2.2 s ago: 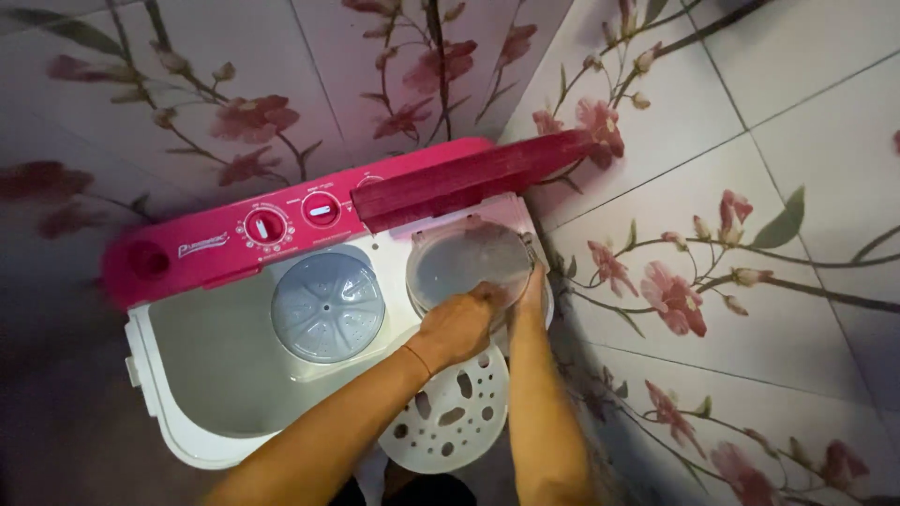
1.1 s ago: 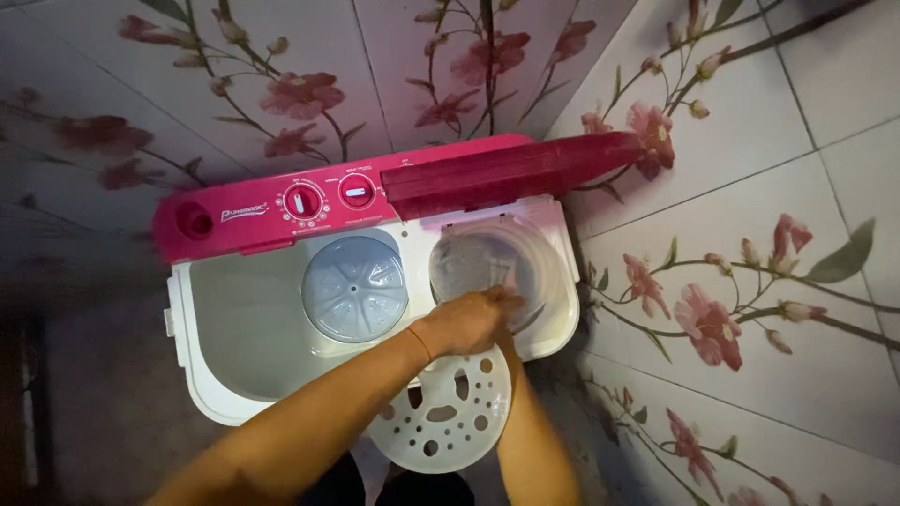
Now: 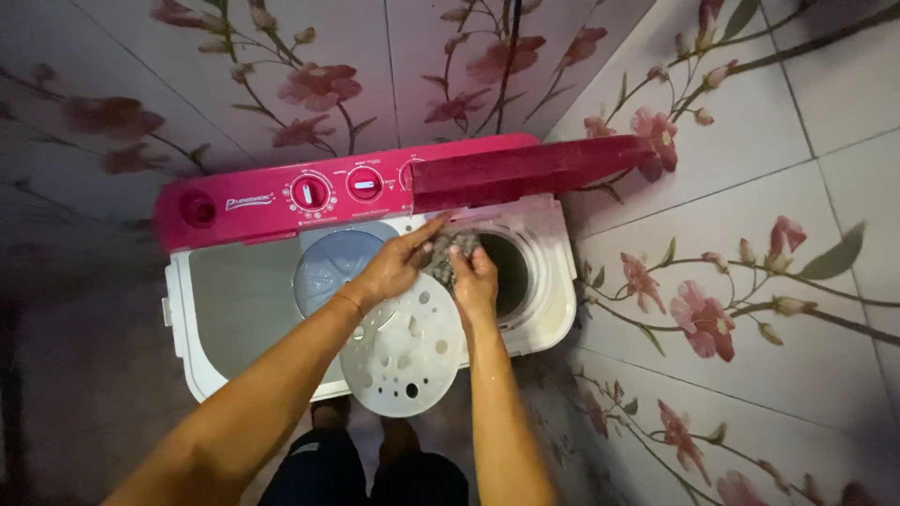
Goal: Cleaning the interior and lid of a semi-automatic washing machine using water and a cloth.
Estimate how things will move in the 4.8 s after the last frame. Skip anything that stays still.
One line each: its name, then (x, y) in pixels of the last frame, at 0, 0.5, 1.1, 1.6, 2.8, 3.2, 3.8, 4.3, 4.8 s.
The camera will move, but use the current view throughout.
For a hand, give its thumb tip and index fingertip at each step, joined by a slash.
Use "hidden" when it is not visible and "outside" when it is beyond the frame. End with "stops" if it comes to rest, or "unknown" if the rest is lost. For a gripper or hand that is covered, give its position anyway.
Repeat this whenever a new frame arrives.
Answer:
white perforated spinner disc: (401, 346) (409, 344) (427, 340) (453, 366) (439, 316) (433, 311) (400, 345) (382, 378) (416, 377)
translucent inner spinner lid: (492, 228) (501, 225) (511, 242) (514, 244) (511, 209) (506, 191) (497, 196) stops
grey cleaning cloth: (453, 254) (472, 246) (500, 268) (524, 275) (518, 228) (527, 204) (517, 202) (455, 283) (456, 285)
left hand: (430, 250)/(447, 215) (433, 246)/(456, 217) (468, 251)/(472, 226) (494, 270)/(511, 253) (475, 221)/(488, 206) (446, 215)/(455, 194) (415, 251)/(422, 214) (409, 291)/(411, 268) (452, 297)/(455, 271)
right hand: (453, 251)/(451, 241) (480, 233)/(478, 232) (537, 260)/(527, 245) (528, 251)/(540, 245) (544, 224)/(543, 207) (540, 196)/(546, 189) (528, 191)/(532, 187) (433, 284)/(453, 276) (470, 271)/(465, 268)

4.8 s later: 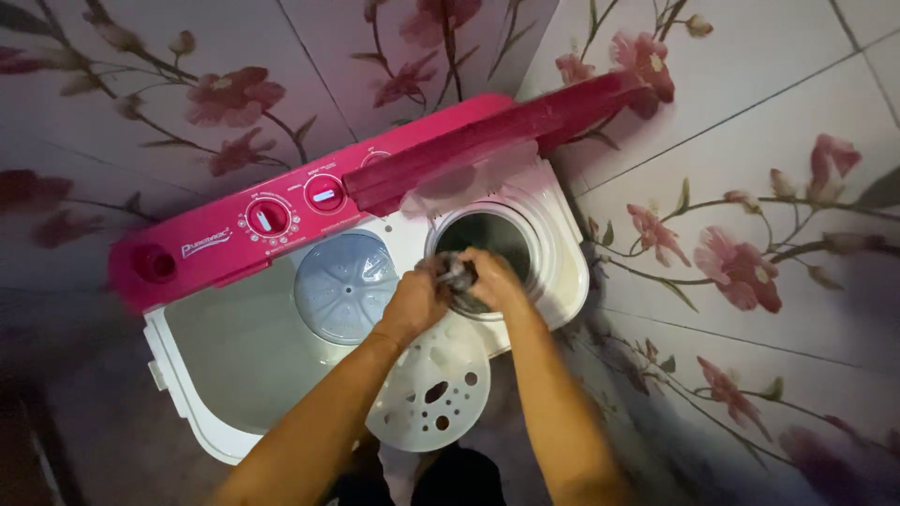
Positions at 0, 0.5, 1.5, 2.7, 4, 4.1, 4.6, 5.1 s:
white perforated spinner disc: (427, 382) (429, 400) (408, 372) (456, 279) hidden hidden hidden hidden
grey cleaning cloth: (453, 273) (450, 284) (429, 272) hidden hidden hidden hidden hidden
green plastic water dipper: hidden hidden (501, 257) (523, 350) outside outside outside outside
left hand: (449, 289)/(447, 261) (444, 293)/(441, 277) (408, 298)/(385, 268) (400, 304)/(388, 279) outside outside outside outside
right hand: (467, 252)/(461, 250) (442, 243)/(447, 257) (496, 313)/(496, 317) (471, 383)/(475, 380) outside outside outside outside

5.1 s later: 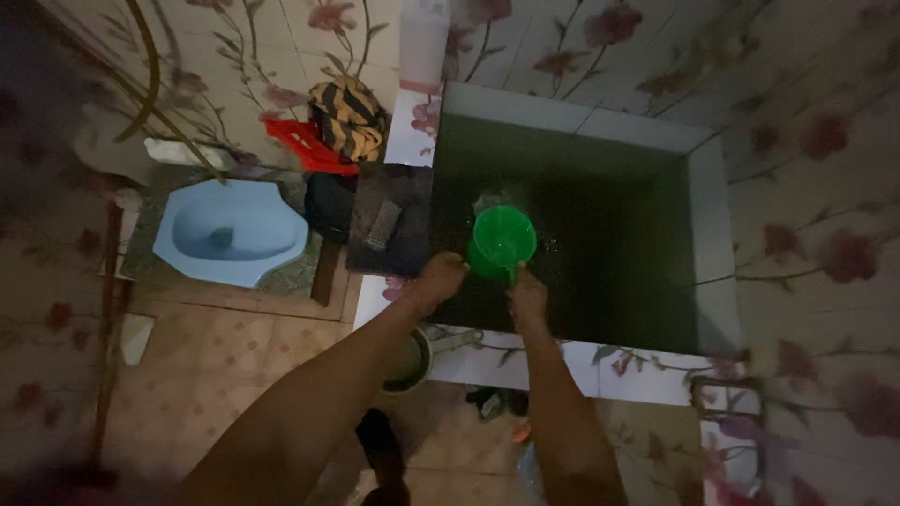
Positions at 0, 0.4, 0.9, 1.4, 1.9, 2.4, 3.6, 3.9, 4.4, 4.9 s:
green plastic water dipper: (502, 239) (464, 224) (273, 316) (53, 489) outside outside outside outside outside outside
left hand: (465, 268)/(463, 275) (406, 246)/(409, 243) (259, 333)/(263, 323) outside outside outside outside outside outside outside
right hand: (519, 265)/(506, 286) (491, 253)/(485, 282) (322, 328)/(334, 350) (113, 466)/(145, 467) outside outside outside outside outside outside

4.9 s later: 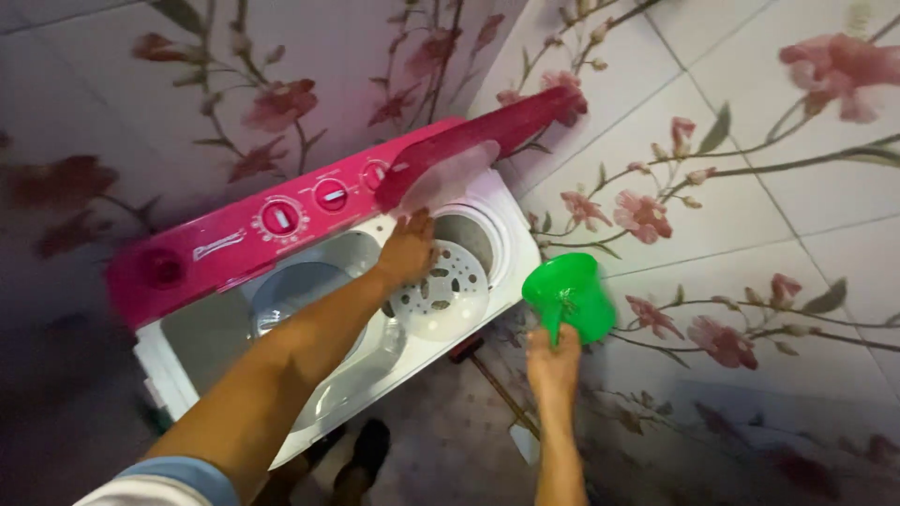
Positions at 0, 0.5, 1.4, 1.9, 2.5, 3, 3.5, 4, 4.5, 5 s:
green plastic water dipper: (568, 297) (494, 248) (577, 417) outside outside outside outside outside outside (550, 223)
left hand: (439, 250)/(428, 218) (412, 263)/(392, 227) (517, 356)/(529, 354) outside outside outside outside outside (521, 452)/(524, 441) (480, 282)/(489, 233)
right hand: (541, 327)/(542, 326) (450, 328)/(460, 315) (507, 492)/(522, 478) outside outside outside outside outside outside (541, 263)/(513, 267)

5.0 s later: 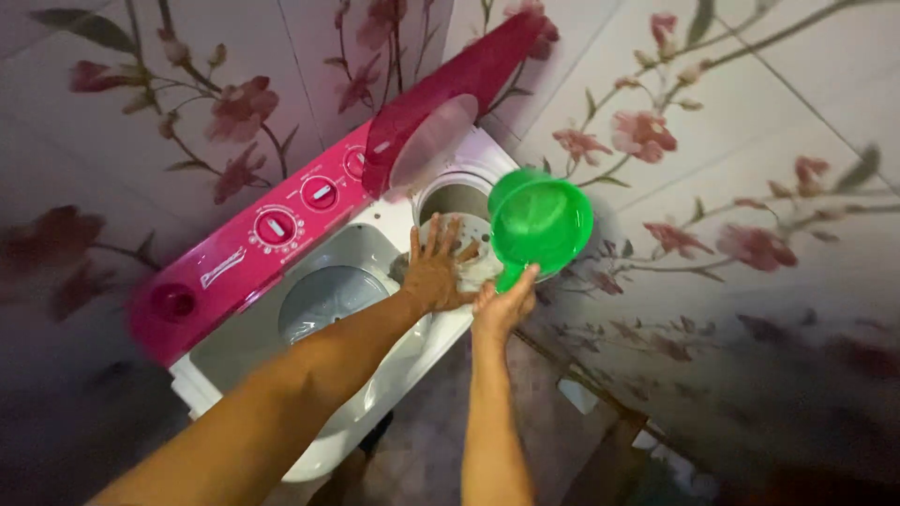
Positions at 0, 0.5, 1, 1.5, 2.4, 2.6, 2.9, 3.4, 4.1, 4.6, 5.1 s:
white perforated spinner disc: (461, 253) (461, 253) (468, 261) (459, 229) (416, 219) (418, 218) (415, 222) (429, 210) (450, 192) (435, 152) (429, 142)
green plastic water dipper: (540, 222) (517, 156) (569, 182) (567, 211) (481, 297) (479, 297) (477, 297) stops
left hand: (479, 298)/(478, 242) (474, 273)/(467, 223) (460, 239)/(442, 207) (432, 208)/(427, 198) (396, 221)/(397, 209) (394, 221)/(393, 210) (392, 225)/(392, 214) (403, 215)/(401, 203) (409, 189)/(411, 183) (405, 173)/(393, 155) (417, 138)/(394, 137)
right hand: (539, 269)/(510, 277) (512, 198)/(486, 207) (561, 222)/(545, 246) (577, 247)/(564, 264) (499, 332)/(494, 350) (492, 328)/(490, 349) (490, 319)/(485, 340) (497, 239)/(505, 227) (477, 182)/(502, 144) (445, 125)/(453, 106) (447, 116)/(455, 101)

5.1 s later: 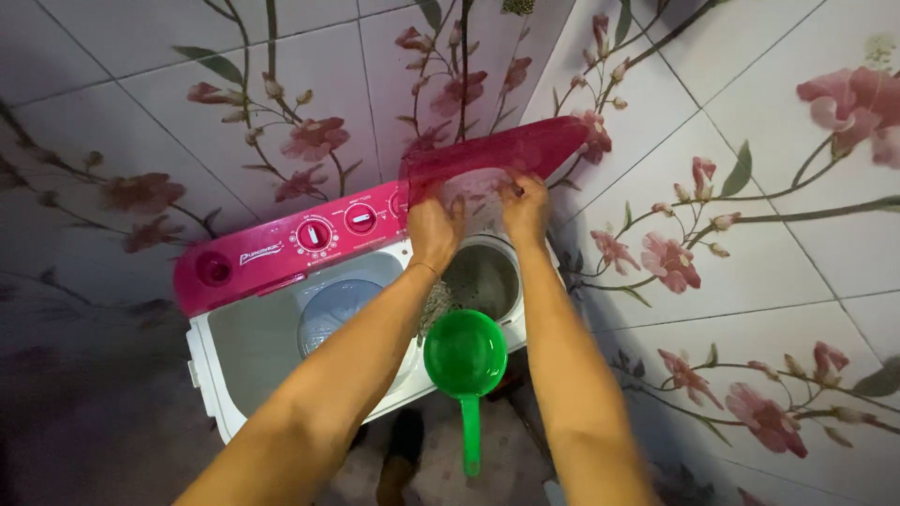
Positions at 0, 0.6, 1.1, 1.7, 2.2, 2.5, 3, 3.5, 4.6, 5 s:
white perforated spinner disc: (475, 201) (485, 200) (483, 190) (486, 203) (490, 210) (492, 223) (540, 209) (487, 197) (480, 197) (489, 200)
translucent inner spinner lid: hidden hidden hidden hidden (497, 177) (501, 191) (478, 223) (487, 209) stops
left hand: (462, 197)/(443, 190) (449, 206)/(452, 192) (445, 203)/(441, 192) (459, 198)/(452, 184) (465, 204)/(461, 186) (474, 213)/(464, 196) (471, 229)/(470, 204) (471, 220)/(461, 212) (479, 213)/(448, 200) (475, 213)/(471, 197)
right hand: (497, 184)/(508, 174) (504, 190)/(520, 181) (515, 171)/(528, 164) (510, 188)/(517, 186) (513, 196)/(518, 194) (516, 210)/(522, 205) (582, 193)/(596, 189) (517, 183)/(516, 176) (507, 181)/(506, 182) (514, 202)/(511, 189)

